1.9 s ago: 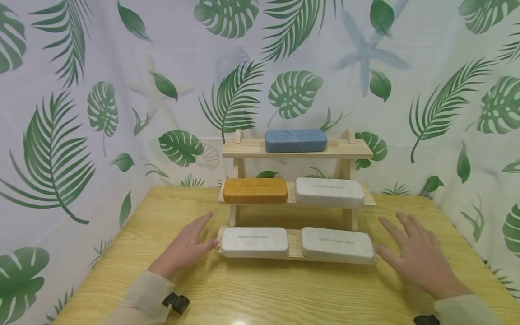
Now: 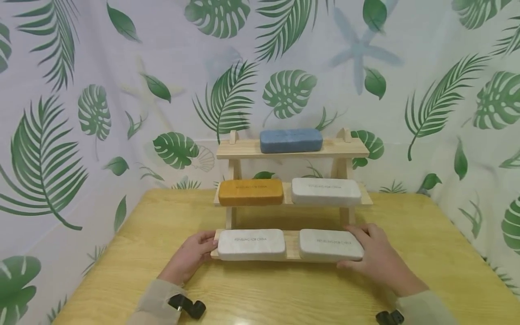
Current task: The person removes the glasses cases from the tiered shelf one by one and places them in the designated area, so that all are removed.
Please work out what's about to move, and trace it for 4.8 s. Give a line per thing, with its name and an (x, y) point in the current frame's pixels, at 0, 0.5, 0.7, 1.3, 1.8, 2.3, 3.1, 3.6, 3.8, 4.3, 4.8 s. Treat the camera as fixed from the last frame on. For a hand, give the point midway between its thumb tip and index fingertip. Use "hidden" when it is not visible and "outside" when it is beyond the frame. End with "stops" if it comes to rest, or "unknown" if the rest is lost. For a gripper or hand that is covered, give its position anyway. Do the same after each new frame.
white glasses case: (331, 246) (332, 245) (335, 245) (343, 250) (354, 249) (378, 243) (397, 221) (389, 213) (385, 211) stops
right hand: (340, 238) (340, 238) (342, 238) (349, 241) (359, 240) (382, 234) (399, 215) (393, 208) stops

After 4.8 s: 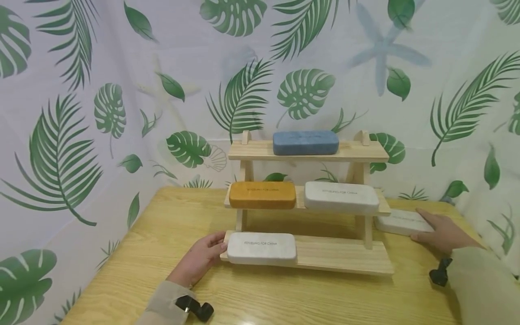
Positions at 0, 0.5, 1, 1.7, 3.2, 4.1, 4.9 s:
right hand: (409, 216) (412, 215) (417, 213) (411, 210) (324, 240) (279, 242) (269, 240)

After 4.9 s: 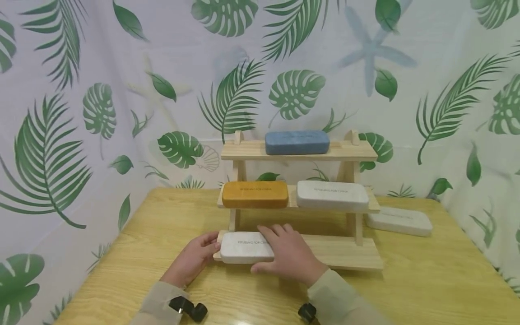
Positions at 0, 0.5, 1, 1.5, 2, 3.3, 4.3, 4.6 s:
white glasses case: (254, 247) (254, 247) (254, 247) (255, 248) (261, 254) (310, 255) (376, 252) (393, 248)
right hand: (262, 239) (263, 241) (264, 242) (264, 242) (271, 247) (315, 247) (375, 244) (391, 241)

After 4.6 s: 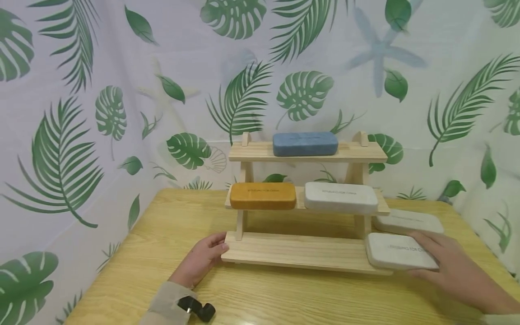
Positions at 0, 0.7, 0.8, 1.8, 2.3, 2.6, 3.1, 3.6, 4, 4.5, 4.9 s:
white glasses case: (403, 252) (420, 240) (420, 240) (407, 229) (404, 226) (404, 226) (431, 233) stops
right hand: (401, 244) (417, 234) (417, 234) (406, 227) (405, 224) (405, 223) (401, 224) (400, 214) (398, 210) (387, 202) (379, 201)

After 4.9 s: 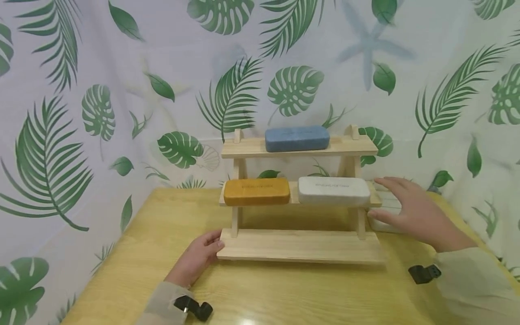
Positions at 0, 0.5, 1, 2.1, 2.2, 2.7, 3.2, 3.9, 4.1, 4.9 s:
white glasses case: (334, 191) (334, 191) (333, 190) (333, 191) (333, 190) (334, 195) (340, 202) (350, 206) (356, 207) (393, 215)
right hand: (370, 193) (351, 189) (338, 187) (329, 187) (329, 187) (330, 191) (335, 198) (346, 202) (352, 203) (389, 211)

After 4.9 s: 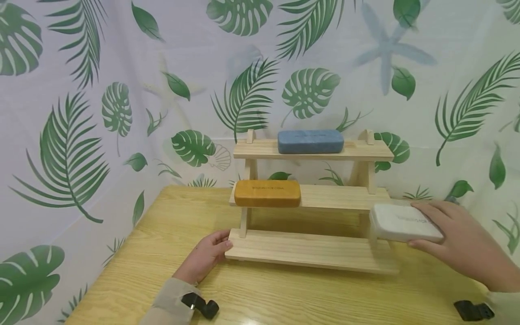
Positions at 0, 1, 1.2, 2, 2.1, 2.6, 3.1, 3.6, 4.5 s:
white glasses case: (408, 223) (431, 249) (427, 251) (424, 245) (423, 245) (426, 245) (445, 248) stops
right hand: (404, 219) (423, 242) (418, 244) (415, 240) (415, 239) (414, 239) (411, 227) (406, 217) (363, 211)

